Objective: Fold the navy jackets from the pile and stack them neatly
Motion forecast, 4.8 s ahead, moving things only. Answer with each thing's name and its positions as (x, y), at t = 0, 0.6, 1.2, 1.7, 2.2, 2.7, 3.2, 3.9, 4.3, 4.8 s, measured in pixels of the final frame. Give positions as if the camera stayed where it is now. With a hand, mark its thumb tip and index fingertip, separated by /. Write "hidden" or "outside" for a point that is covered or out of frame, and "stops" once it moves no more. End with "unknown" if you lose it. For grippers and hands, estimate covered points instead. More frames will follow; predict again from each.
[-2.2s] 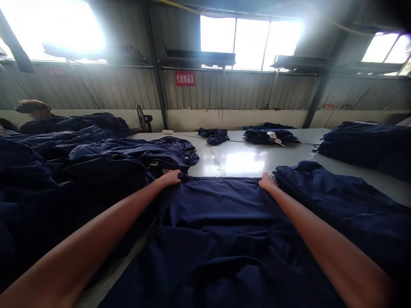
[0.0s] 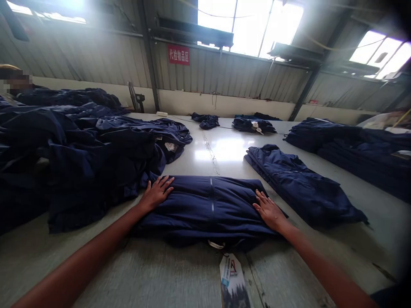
navy jacket with hang tag: (211, 208) (209, 198) (209, 195) (209, 195) (211, 192) (211, 193) (210, 195) stops
left hand: (174, 187)/(176, 178) (186, 176)/(187, 170) (185, 175)/(187, 171) (164, 180)/(158, 182) (168, 172)/(165, 168) (164, 179)/(160, 169) (179, 194)/(182, 183) (211, 176)/(210, 169) (192, 172)/(191, 168) (181, 175)/(180, 170)
right hand: (254, 203)/(251, 193) (240, 175)/(240, 170) (243, 176)/(242, 173) (264, 196)/(269, 195) (262, 199)/(271, 203) (266, 200)/(269, 201) (248, 199)/(246, 188) (212, 176)/(213, 171) (231, 176)/(231, 171) (240, 175)/(243, 171)

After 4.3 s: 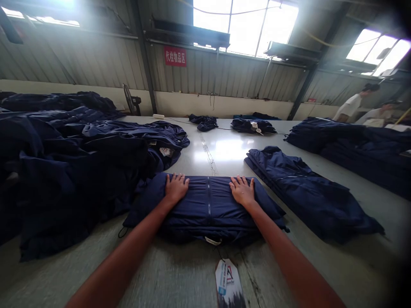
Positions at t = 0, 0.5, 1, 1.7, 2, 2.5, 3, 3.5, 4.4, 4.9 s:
navy jacket with hang tag: (209, 208) (207, 207) (205, 207) (205, 205) (205, 205) (204, 218) (203, 285) (207, 223) (205, 217) (198, 218)
left hand: (189, 180)/(188, 175) (177, 183)/(176, 178) (186, 236)/(188, 211) (174, 232)/(185, 222) (172, 229)/(185, 219) (172, 227)/(181, 219) (153, 235)/(163, 222) (184, 189)/(188, 187) (204, 193)/(210, 186) (204, 193)/(209, 186)
right hand: (231, 183)/(231, 177) (241, 181)/(244, 176) (237, 213)/(234, 198) (244, 231)/(231, 222) (242, 226)/(229, 220) (260, 220)/(239, 212) unknown

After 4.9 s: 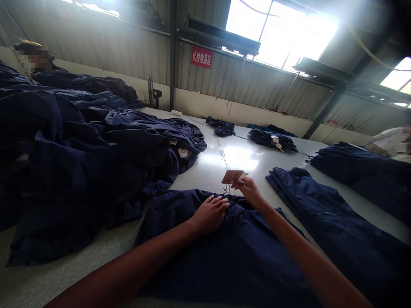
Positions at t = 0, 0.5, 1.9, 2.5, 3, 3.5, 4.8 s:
navy jacket with hang tag: (218, 246) (227, 250) (226, 247) (220, 244) (225, 241) (226, 240) (226, 230)
left hand: (226, 213)/(231, 205) (229, 212)/(233, 212) (234, 194)/(237, 193) (230, 192)/(229, 192) (217, 205)/(219, 192) (204, 207)/(203, 193) (185, 215)/(185, 199)
right hand: (231, 182)/(231, 184) (248, 214)/(238, 208) (241, 211)/(241, 199) unknown

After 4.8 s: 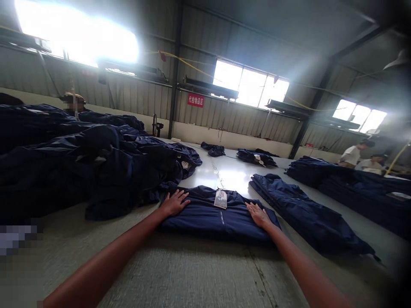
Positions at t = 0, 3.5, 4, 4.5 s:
navy jacket with hang tag: (218, 214) (310, 192) (310, 203) (305, 201)
left hand: (189, 201)/(188, 193) (278, 160)/(275, 150) (269, 172)/(262, 169) (262, 171)/(259, 169)
right hand: (248, 207)/(246, 203) (352, 217)/(349, 217) (354, 230)/(388, 246) (350, 231)/(383, 250)

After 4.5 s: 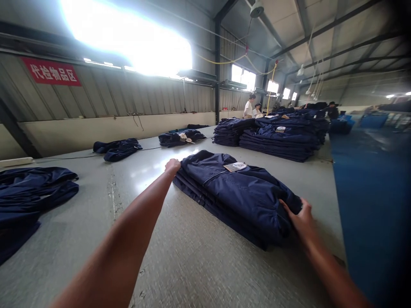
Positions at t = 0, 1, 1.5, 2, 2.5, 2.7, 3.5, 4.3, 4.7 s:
navy jacket with hang tag: (234, 187) (227, 186) (226, 186) (226, 185) (222, 185) (224, 185) outside stops
left hand: (184, 161)/(180, 160) (181, 165)/(178, 166) (181, 165)/(178, 165) (178, 164)/(176, 164) (174, 162)/(172, 162) (174, 166)/(171, 165) (190, 162)/(190, 160) (113, 224)/(121, 216) outside
right hand: (280, 199)/(300, 196) (273, 199)/(289, 198) (274, 197)/(281, 188) (280, 200)/(286, 195) (272, 202)/(278, 196) (271, 202)/(295, 194) (264, 224)/(253, 204) (210, 247)/(200, 237) outside

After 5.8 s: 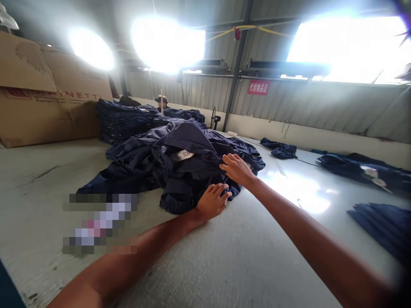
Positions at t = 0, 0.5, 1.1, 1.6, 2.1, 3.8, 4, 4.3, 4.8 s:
navy jacket with hang tag: (193, 175) (198, 176) (196, 176) (213, 190) (214, 197) (297, 234) (294, 231) (292, 227) (336, 293)
left hand: (226, 200)/(232, 195) (198, 159)/(198, 150) (196, 167)/(185, 172) (235, 219)/(243, 209) (199, 164)/(201, 158) (236, 206)/(239, 203) (252, 228)/(256, 220) (254, 219)/(254, 213) (256, 198)/(254, 193)
right hand: (225, 169)/(220, 169) (229, 186)/(216, 184) (219, 175)/(211, 171) (243, 173)/(238, 172) (229, 194)/(229, 184) outside/(402, 298) (374, 265)/(353, 244) (357, 275)/(341, 256) (363, 281)/(344, 263)

